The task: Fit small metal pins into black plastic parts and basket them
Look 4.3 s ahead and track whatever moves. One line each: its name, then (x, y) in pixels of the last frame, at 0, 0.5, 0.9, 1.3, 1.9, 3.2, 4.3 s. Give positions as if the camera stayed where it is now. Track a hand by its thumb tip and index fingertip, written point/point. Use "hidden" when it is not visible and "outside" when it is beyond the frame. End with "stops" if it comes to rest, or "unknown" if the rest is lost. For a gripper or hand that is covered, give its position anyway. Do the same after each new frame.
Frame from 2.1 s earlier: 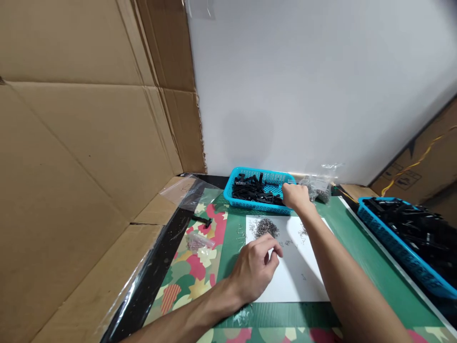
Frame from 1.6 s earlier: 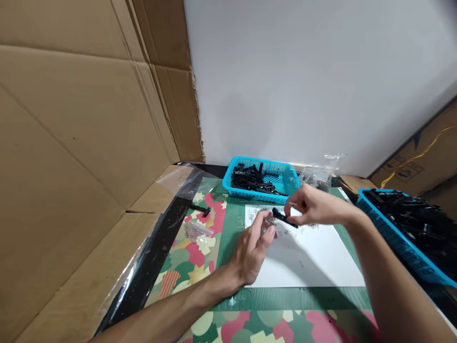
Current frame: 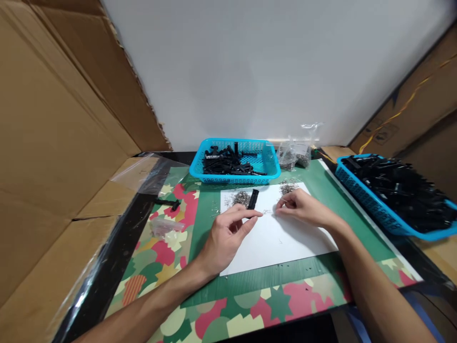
black plastic part: (252, 202) (255, 203) (256, 205) (260, 208) (257, 205) stops
left hand: (258, 218)/(265, 217) (259, 219)/(264, 220) (260, 222)/(265, 221) (261, 218)/(262, 228) (258, 217)/(255, 227) (255, 217)/(251, 196) (254, 219)/(259, 196)
right hand: (277, 213)/(278, 216) (275, 220)/(273, 217) (274, 218)/(274, 219) (264, 215)/(264, 217) (260, 219)/(259, 220) (266, 216)/(256, 218) (265, 217)/(256, 222)

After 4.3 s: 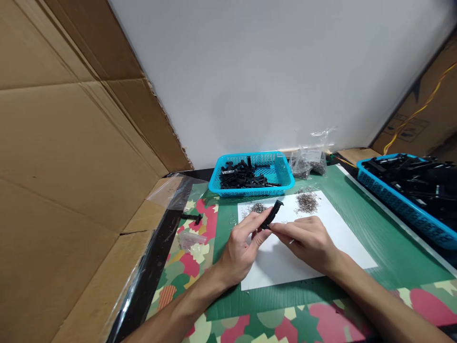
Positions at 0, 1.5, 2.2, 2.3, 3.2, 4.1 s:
black plastic part: (271, 215) (282, 245) (281, 244) (281, 244) (285, 234) (269, 216)
left hand: (270, 230)/(274, 207) (281, 248)/(279, 247) (282, 246)/(281, 251) (281, 244)/(283, 249) (282, 242)/(281, 236) (272, 231)/(281, 230)
right hand: (281, 227)/(273, 233) (276, 214)/(292, 241) (270, 209)/(287, 241) (268, 211)/(287, 242) (304, 246)/(310, 254) (292, 239)/(297, 248)

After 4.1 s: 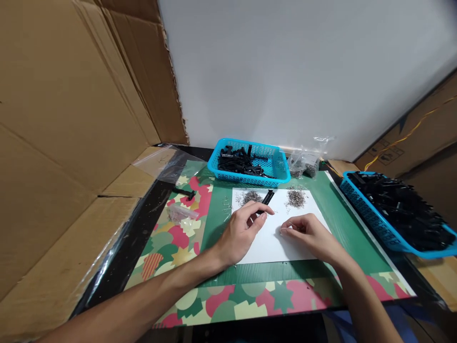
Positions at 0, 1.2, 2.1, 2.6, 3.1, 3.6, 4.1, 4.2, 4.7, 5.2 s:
black plastic part: (266, 201) (260, 196) (265, 198) (269, 202) (266, 199) (265, 201) (264, 205) (264, 205) (264, 202) (270, 210)
left hand: (267, 214)/(275, 215) (265, 211)/(269, 214) (267, 214)/(276, 215) (271, 219)/(280, 221) (272, 216)/(278, 218) (278, 217)/(273, 219) (269, 222)/(270, 224) (268, 222)/(269, 223) (269, 220)/(269, 222) (269, 222)/(270, 203)
right hand: (280, 226)/(282, 234) (275, 212)/(277, 215) (293, 204)/(295, 208) (287, 212)/(287, 216) (289, 208)/(291, 212) (273, 214)/(274, 217) (270, 218)/(269, 222) (269, 220)/(269, 222) (272, 218)/(272, 225) (284, 202)/(286, 207)

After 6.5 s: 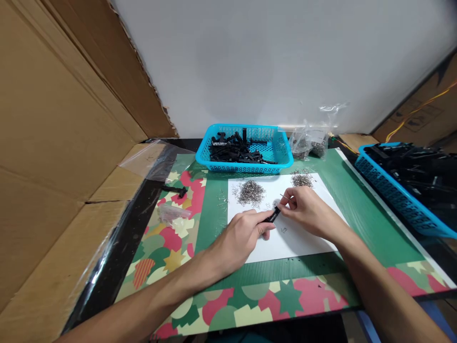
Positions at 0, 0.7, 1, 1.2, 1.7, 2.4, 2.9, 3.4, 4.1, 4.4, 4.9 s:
black plastic part: (271, 217) (273, 217) (273, 216) (273, 216) (275, 217) (270, 207) (278, 172) (400, 141) hidden hidden hidden
left hand: (268, 221)/(276, 229) (269, 226)/(277, 225) (270, 226)/(278, 226) (270, 226)/(279, 225) (272, 225)/(280, 227) (268, 213)/(276, 208) (274, 190)/(268, 171) (399, 138)/(387, 150) unknown
right hand: (280, 205)/(284, 211) (292, 176)/(283, 194) (299, 168)/(286, 201) (288, 172)/(288, 206) (280, 177)/(286, 209) (309, 163)/(284, 189) (295, 172)/(273, 185) (289, 170)/(280, 173) unknown

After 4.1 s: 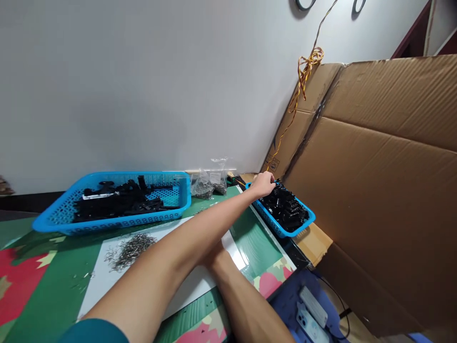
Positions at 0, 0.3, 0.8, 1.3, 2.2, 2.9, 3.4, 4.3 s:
black plastic part: hidden hidden hidden hidden (159, 287) (157, 283) (152, 272) (135, 272)

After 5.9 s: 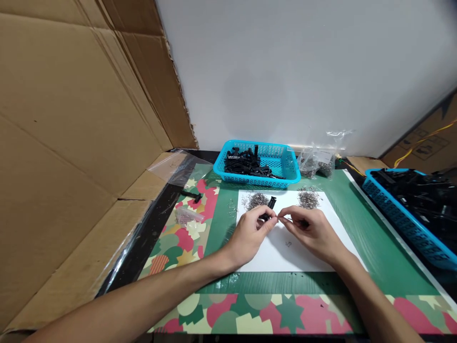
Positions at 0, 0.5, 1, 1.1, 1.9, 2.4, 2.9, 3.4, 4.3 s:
left hand: (280, 218)/(279, 222) (275, 211)/(280, 218) (280, 216)/(283, 222) (279, 216)/(283, 222) (278, 215)/(282, 221) (282, 221)/(285, 220) (285, 226)/(286, 230) (282, 220)/(280, 229) (287, 226)/(284, 211)
right hand: (283, 220)/(278, 222) (284, 238)/(286, 241) (284, 232)/(286, 236) (283, 230)/(285, 235) (289, 231)/(291, 237) (290, 222)/(295, 229) (284, 224)/(291, 230) (282, 221)/(285, 225) (287, 221)/(285, 222)

